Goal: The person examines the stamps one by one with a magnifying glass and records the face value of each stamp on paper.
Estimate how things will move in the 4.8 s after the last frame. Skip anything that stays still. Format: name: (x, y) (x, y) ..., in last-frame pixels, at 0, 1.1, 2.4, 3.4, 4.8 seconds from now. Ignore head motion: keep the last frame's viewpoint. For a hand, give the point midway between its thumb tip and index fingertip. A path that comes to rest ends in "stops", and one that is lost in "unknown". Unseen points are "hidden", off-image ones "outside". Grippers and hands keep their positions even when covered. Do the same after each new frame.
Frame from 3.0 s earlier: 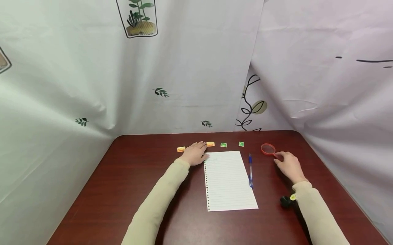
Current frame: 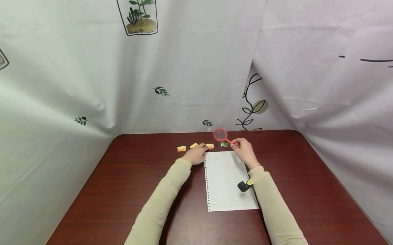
red magnifying glass: (224, 138) (218, 146) (218, 146) (219, 145) (257, 143)
left hand: (204, 152) (205, 151) (205, 151) (203, 151) (203, 161)
right hand: (230, 145) (223, 152) (224, 153) (226, 151) (264, 150)

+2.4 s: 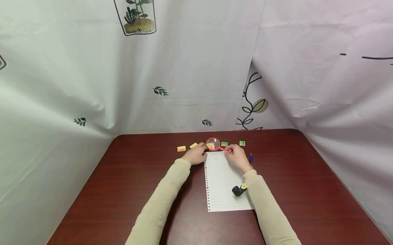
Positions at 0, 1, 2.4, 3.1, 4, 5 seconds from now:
red magnifying glass: (217, 146) (218, 145) (257, 143) (270, 149) (271, 153) (271, 154)
left hand: (205, 151) (203, 150) (203, 161) unknown
right hand: (224, 152) (226, 151) (265, 150) (279, 157) (280, 161) (279, 163)

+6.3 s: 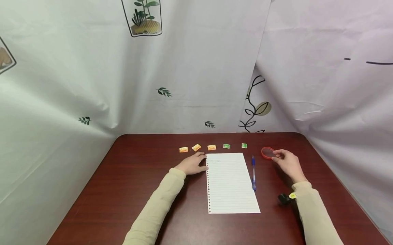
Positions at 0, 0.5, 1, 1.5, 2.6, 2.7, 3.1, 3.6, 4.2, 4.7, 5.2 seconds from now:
blue ballpoint pen: (254, 174) (254, 174) (253, 174) (249, 173) (238, 160) (239, 159) (241, 151) (245, 140) (246, 139) (248, 142) (249, 141)
right hand: (273, 157) (260, 158) (253, 160) (251, 162) (250, 164) (251, 164) (252, 160) (253, 153) stops

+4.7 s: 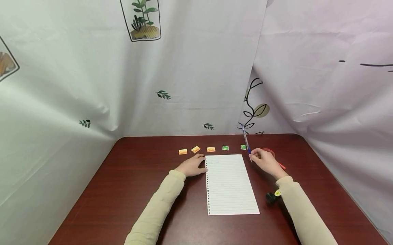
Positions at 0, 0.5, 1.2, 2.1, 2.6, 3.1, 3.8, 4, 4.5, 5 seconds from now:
blue ballpoint pen: (247, 143) (248, 143) (250, 144) (253, 146) (255, 149) (253, 149) (249, 152) (249, 152) (242, 154) (238, 154)
right hand: (249, 157) (251, 158) (250, 159) (245, 159) (242, 156) (238, 155) (236, 157) (236, 157) (229, 160) (225, 160)

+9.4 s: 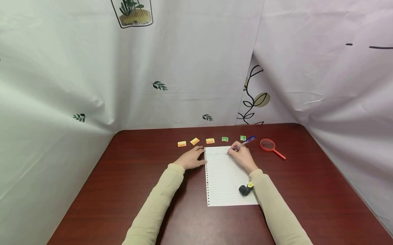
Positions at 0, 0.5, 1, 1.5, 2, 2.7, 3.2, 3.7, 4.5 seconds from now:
blue ballpoint pen: (241, 145) (242, 145) (243, 145) (248, 146) (252, 150) (255, 162) (260, 167) (256, 170) (256, 170)
right hand: (228, 151) (229, 150) (228, 149) (231, 148) (238, 150) (245, 156) (252, 160) stops

